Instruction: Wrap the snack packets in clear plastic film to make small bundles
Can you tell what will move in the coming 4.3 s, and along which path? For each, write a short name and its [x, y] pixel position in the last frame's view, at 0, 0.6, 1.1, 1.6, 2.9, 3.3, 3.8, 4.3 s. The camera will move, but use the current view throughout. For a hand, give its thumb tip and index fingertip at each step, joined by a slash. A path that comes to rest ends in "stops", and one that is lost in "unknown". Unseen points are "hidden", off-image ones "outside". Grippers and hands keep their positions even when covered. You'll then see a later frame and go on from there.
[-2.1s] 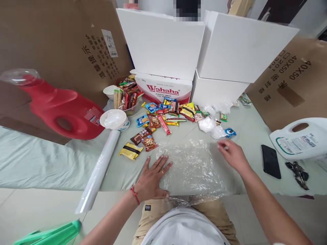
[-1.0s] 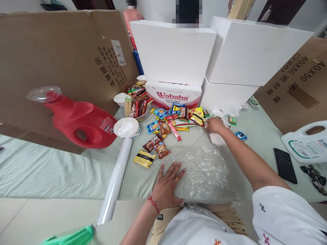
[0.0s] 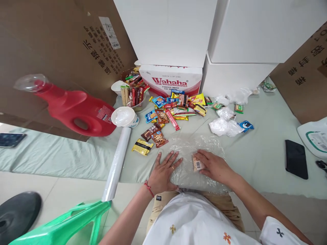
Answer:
clear plastic film sheet: [197, 161] [197, 161] [199, 160] [196, 156] [214, 165] [211, 162] [202, 163] [203, 165]
small orange snack packet: [198, 163] [200, 164] [200, 164] [200, 162] [206, 164] [205, 161] [195, 159] [196, 159]
left hand: [178, 191]/[182, 160] [175, 196]/[181, 171] [173, 168]/[175, 170] [193, 172]/[202, 167] [204, 161]/[208, 164] [200, 167]/[208, 166] [185, 159]/[184, 156] [196, 163]/[194, 161]
right hand: [203, 170]/[195, 155] [221, 196]/[212, 179] [220, 163]/[216, 165] [202, 144]/[202, 136] [210, 182]/[201, 176] [214, 163]/[215, 165] [200, 156]/[201, 158] [197, 164]/[198, 159]

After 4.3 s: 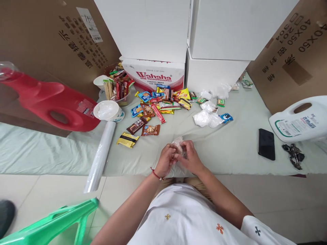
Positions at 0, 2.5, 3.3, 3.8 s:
clear plastic bowl: [120, 94] [144, 93] [215, 104] [258, 112]
bunch of red, yellow and tan snack packets: [117, 88] [143, 88] [158, 96] [158, 96]
left hand: [177, 150]/[177, 149] [141, 102]/[144, 100] [201, 115]/[200, 118] [182, 138]/[181, 142]
right hand: [179, 152]/[181, 147] [237, 139]/[236, 138] [229, 143]/[226, 134] [259, 122]/[262, 123]

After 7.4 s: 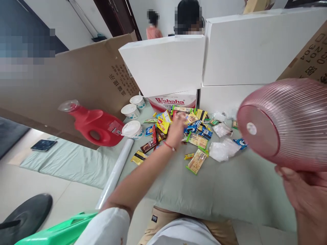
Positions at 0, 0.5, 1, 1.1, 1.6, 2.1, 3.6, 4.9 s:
pink ribbed plastic bowl: [286, 126] [272, 119] [264, 116] [267, 126] stops
roll of plastic film: [116, 172] [116, 172] [116, 172] [116, 172] [119, 161] [123, 195] [164, 183] [96, 174]
green-edged cracker packet: [197, 161] [197, 161] [197, 161] [197, 161] [187, 141] [191, 152] stops
left hand: [185, 114]/[188, 115] [158, 86]/[155, 83] [154, 137]/[158, 135] [153, 171]/[159, 167] [119, 176]/[114, 173] [135, 204]/[131, 200] [171, 195]/[166, 184] [109, 172]/[94, 176]

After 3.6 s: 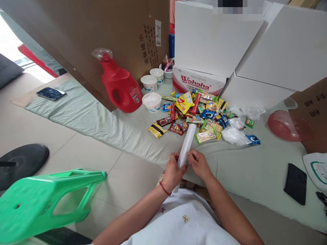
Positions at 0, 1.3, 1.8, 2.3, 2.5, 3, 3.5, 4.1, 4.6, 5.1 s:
roll of plastic film: [184, 153] [120, 131] [131, 124] stops
crumpled clear plastic film sheet: hidden [237, 129] [242, 130] [209, 147] [209, 151] [227, 148] [218, 152] [219, 157] [210, 164] [212, 160]
small folded wad of plastic film: hidden hidden hidden hidden hidden [182, 135] [185, 141] stops
left hand: [185, 166]/[181, 156] [129, 134]/[115, 133] unknown
right hand: [188, 152]/[191, 160] [239, 132]/[239, 134] [248, 134]/[249, 135] [214, 156]/[213, 150] [211, 155]/[209, 156] [238, 153]/[236, 155] [225, 166]/[223, 166] [231, 173]/[228, 172] [214, 166]/[215, 158] [242, 164]/[242, 166]

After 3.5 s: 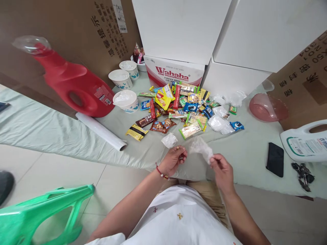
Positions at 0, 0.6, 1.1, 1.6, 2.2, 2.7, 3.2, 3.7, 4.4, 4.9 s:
crumpled clear plastic film sheet: [200, 148] [202, 153] [192, 162] [196, 157] [192, 150] [200, 161] [208, 161] [203, 162] stops
green-edged cracker packet: [197, 120] [197, 120] [197, 120] [197, 120] [197, 120] [197, 120] [197, 120] [197, 120] [198, 120] [201, 156]
left hand: [189, 148]/[184, 153] [193, 148]/[189, 153] [187, 151]/[184, 157] [171, 144]/[172, 155] [164, 145]/[165, 152] [195, 158]/[200, 155] [195, 162]/[199, 150] [194, 160]/[198, 149] [191, 155]/[197, 147] [187, 145]/[198, 140]
right hand: [211, 159]/[209, 159] [217, 164]/[214, 164] [199, 162]/[201, 153] [227, 154]/[228, 154] [207, 166]/[201, 166] [211, 190]/[205, 188] [222, 161]/[228, 152] [200, 134]/[196, 125] [202, 125]/[199, 117] [210, 156]/[198, 145]

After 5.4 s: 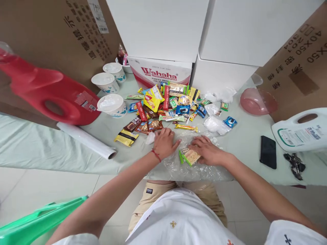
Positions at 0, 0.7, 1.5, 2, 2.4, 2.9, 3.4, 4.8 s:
crumpled clear plastic film sheet: [194, 162] [203, 166] [206, 162] [190, 160] [194, 152] [200, 151] [187, 152] [197, 147]
green-edged cracker packet: [190, 156] [193, 156] [196, 154] [189, 157] [192, 153] [199, 152] [188, 151] [195, 149]
left hand: [180, 139]/[175, 135] [183, 171]/[185, 170] [192, 169]/[200, 167] [199, 181]/[199, 173] [162, 154]/[161, 152] [192, 159]/[200, 155] [190, 160]/[199, 157] [192, 153]/[190, 144]
right hand: [200, 158]/[189, 146] [206, 153]/[203, 154] [214, 166]/[210, 168] [194, 145]/[194, 147] [204, 140]/[201, 138] [212, 145]/[213, 147] [195, 145]/[194, 146] [201, 166]/[193, 157]

